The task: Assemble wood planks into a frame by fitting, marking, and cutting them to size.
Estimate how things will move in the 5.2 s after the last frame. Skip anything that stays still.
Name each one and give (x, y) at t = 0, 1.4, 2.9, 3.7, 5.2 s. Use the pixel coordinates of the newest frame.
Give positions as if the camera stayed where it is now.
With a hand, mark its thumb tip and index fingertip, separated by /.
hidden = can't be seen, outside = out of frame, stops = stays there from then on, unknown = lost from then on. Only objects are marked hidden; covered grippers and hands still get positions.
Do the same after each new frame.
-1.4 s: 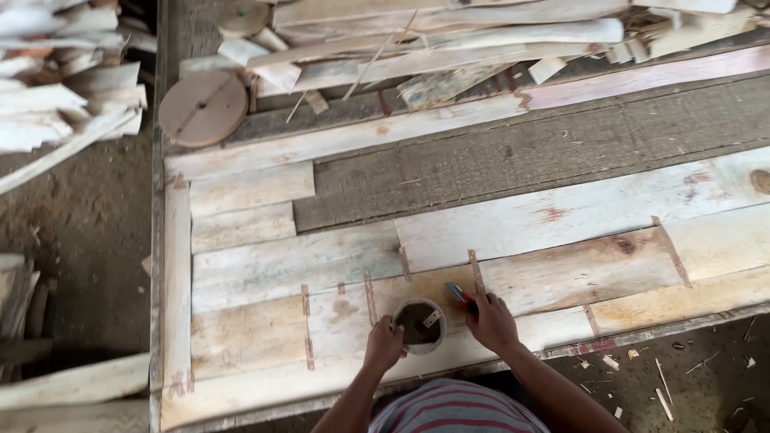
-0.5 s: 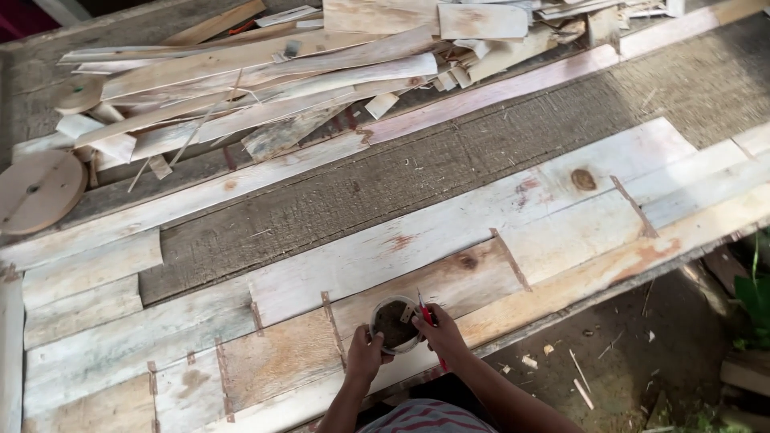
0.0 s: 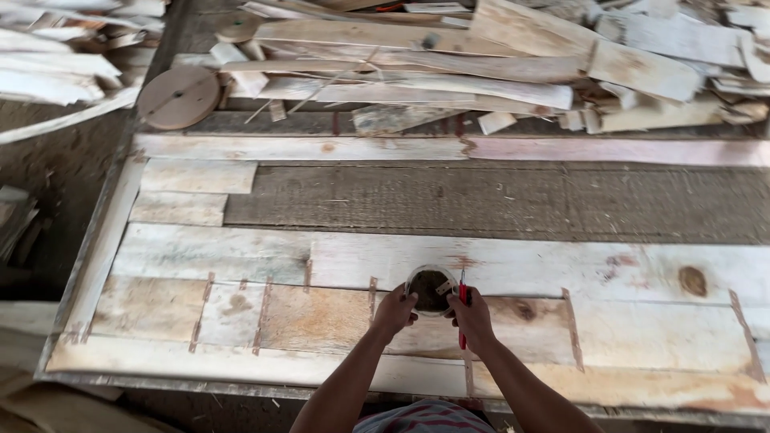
small plastic cup: (431, 290) (321, 116) stops
red utility knife: (463, 301) (364, 133) (503, 62) (486, 55) (401, 231)
short veneer plank with a round knot: (541, 34) (541, 34) (546, 33) (543, 34) (398, 152)
left hand: (416, 294)/(408, 285) (328, 142)/(333, 144) (382, 62)/(371, 56) (386, 70)/(371, 55) (328, 240)/(325, 219)
right hand: (449, 296)/(453, 294) (357, 118)/(361, 124) (519, 40)/(517, 39) (499, 30)/(492, 31) (391, 211)/(398, 210)

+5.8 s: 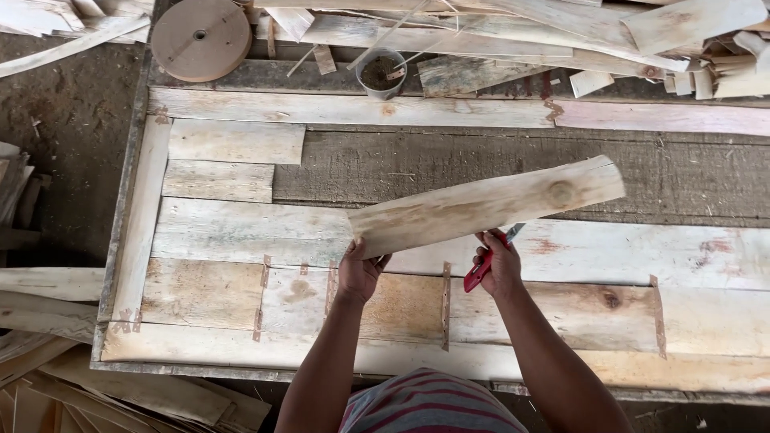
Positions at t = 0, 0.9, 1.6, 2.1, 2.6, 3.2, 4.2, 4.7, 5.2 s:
red utility knife: (488, 260) (463, 224) (436, 188) (433, 191) (433, 193) (442, 195) (519, 54) (532, 14) (538, 1)
short veneer plank with a round knot: (487, 207) (476, 153) (394, 181) (389, 179) (394, 177) (396, 177) (421, 207) stops
left hand: (361, 237)/(366, 232) (411, 300)/(407, 283) (376, 251)/(373, 231) (367, 210)/(353, 169) (356, 203)/(353, 172) (364, 216)/(351, 166) (415, 63)/(410, 47) (422, 49)/(417, 36) (421, 53)/(417, 44)
right hand: (484, 234)/(489, 229) (452, 196)/(465, 193) (436, 220)/(425, 167) (434, 217)/(421, 170) (434, 217)/(422, 172) (442, 220)/(427, 176) (528, 19)/(528, 15) outside outside

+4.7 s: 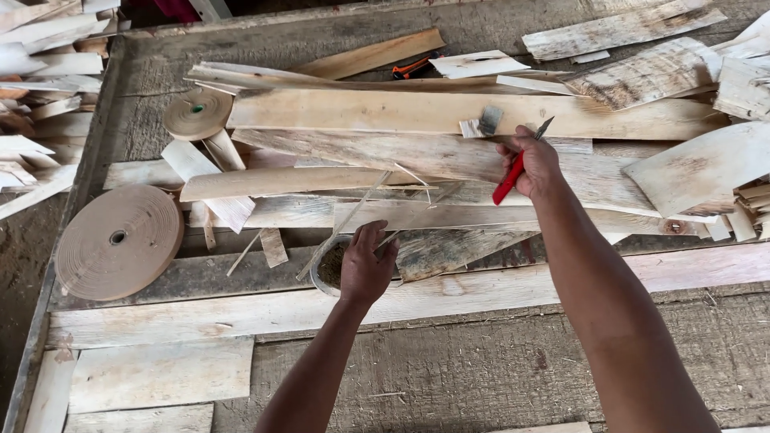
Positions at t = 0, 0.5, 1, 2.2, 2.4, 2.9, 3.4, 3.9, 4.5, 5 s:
red utility knife: (517, 166) (522, 156) (579, 108) outside outside outside outside outside outside outside
long tan veneer plank with a reddish corner: (472, 115) (484, 106) (456, 93) outside outside outside outside (502, 417) (510, 406) outside
left hand: (394, 241)/(385, 224) (392, 243)/(386, 230) (383, 249)/(377, 237) outside outside outside outside outside/(410, 427) outside outside
right hand: (512, 139)/(520, 130) (516, 121)/(527, 114) (551, 92)/(561, 89) outside outside outside outside outside outside outside

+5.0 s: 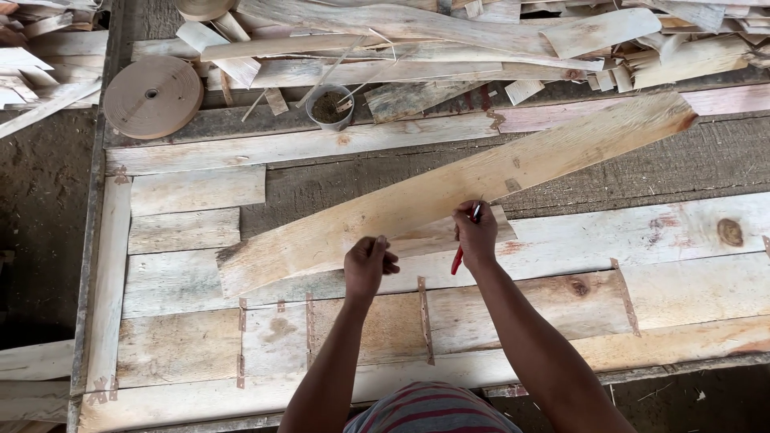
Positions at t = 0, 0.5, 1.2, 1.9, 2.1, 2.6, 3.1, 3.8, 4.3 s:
red utility knife: (466, 238) (460, 231) (458, 246) (430, 224) (425, 196) (423, 189) (428, 191) (429, 178) (433, 174)
long tan veneer plank with a reddish corner: (457, 192) (429, 220) (419, 226) (392, 143) (368, 133) (348, 182) (381, 194) (407, 169) (425, 169)
left hand: (382, 237)/(389, 247) (386, 228)/(384, 226) (372, 235)/(375, 234) (362, 178)/(367, 176) (353, 167)/(354, 161) (388, 203)/(378, 200) (407, 216)/(405, 215) (352, 210)/(345, 169) (355, 205)/(354, 166)
right hand: (454, 212)/(461, 210) (442, 210)/(453, 191) (443, 222)/(464, 219) (406, 210)/(421, 181) (401, 194)/(417, 161) (398, 220)/(399, 156) (420, 218)/(407, 169) (421, 197)/(406, 151) (428, 197)/(415, 150)

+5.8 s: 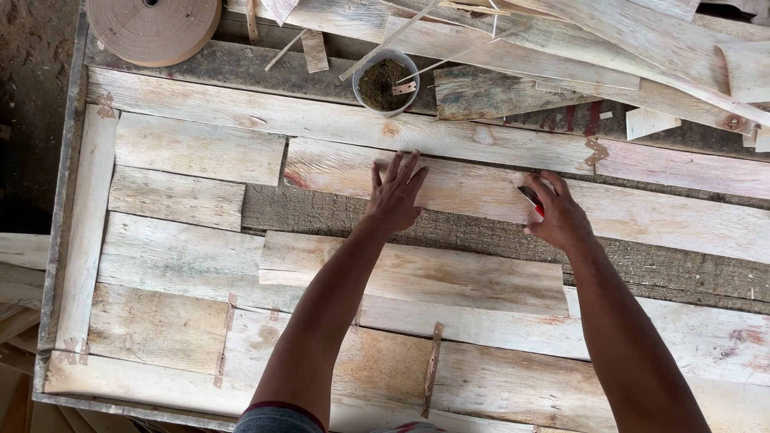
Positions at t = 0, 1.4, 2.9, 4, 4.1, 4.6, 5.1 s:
red utility knife: (538, 206) (539, 217) (547, 204) (557, 313) (558, 349) outside (667, 407)
long tan veneer plank with a reddish corner: (541, 198) (524, 200) (534, 196) (523, 187) stops
left hand: (422, 212)/(427, 170) (413, 210)/(415, 166) (416, 207)/(416, 163) (449, 289)/(443, 250) (457, 311)/(450, 273) (481, 351)/(481, 312) (570, 337)/(570, 297)
right hand: (524, 232)/(528, 177) (518, 229)/(522, 187) (525, 228)/(530, 180) (550, 297)/(554, 292) (558, 328)/(557, 320) (577, 429)/(577, 409) (674, 398)/(675, 382)

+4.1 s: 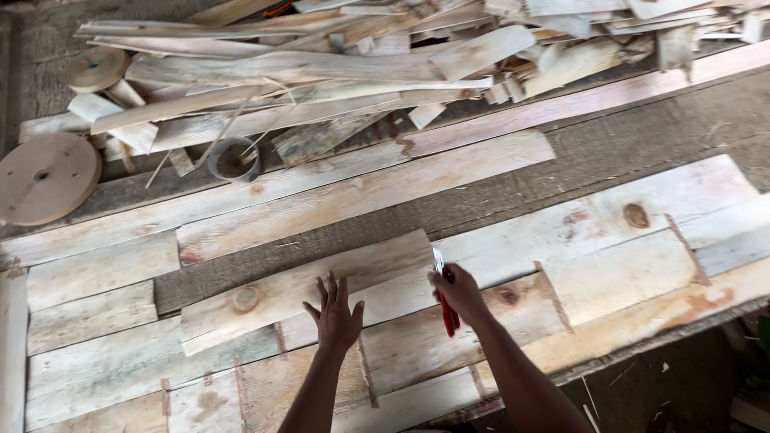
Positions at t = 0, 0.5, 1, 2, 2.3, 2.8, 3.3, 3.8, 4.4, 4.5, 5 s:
red utility knife: (444, 292) (485, 358) (537, 294) (570, 155) (568, 156) (569, 156) (569, 158) (570, 158) (543, 150) stops
left hand: (362, 304)/(344, 277) (392, 325)/(379, 294) (448, 279)/(433, 249) (531, 159)/(512, 136) (527, 162)/(511, 139) (528, 163)/(511, 139) (526, 164)/(510, 135) (534, 162)/(512, 135) (531, 165)/(515, 140) stops
right hand: (431, 274)/(436, 272) (479, 343)/(483, 333) (531, 282)/(536, 274) (563, 152)/(561, 149) (559, 148)/(558, 146) (562, 151)/(560, 146) (561, 152)/(559, 147) (562, 151)/(560, 146) (538, 152)/(542, 153) stops

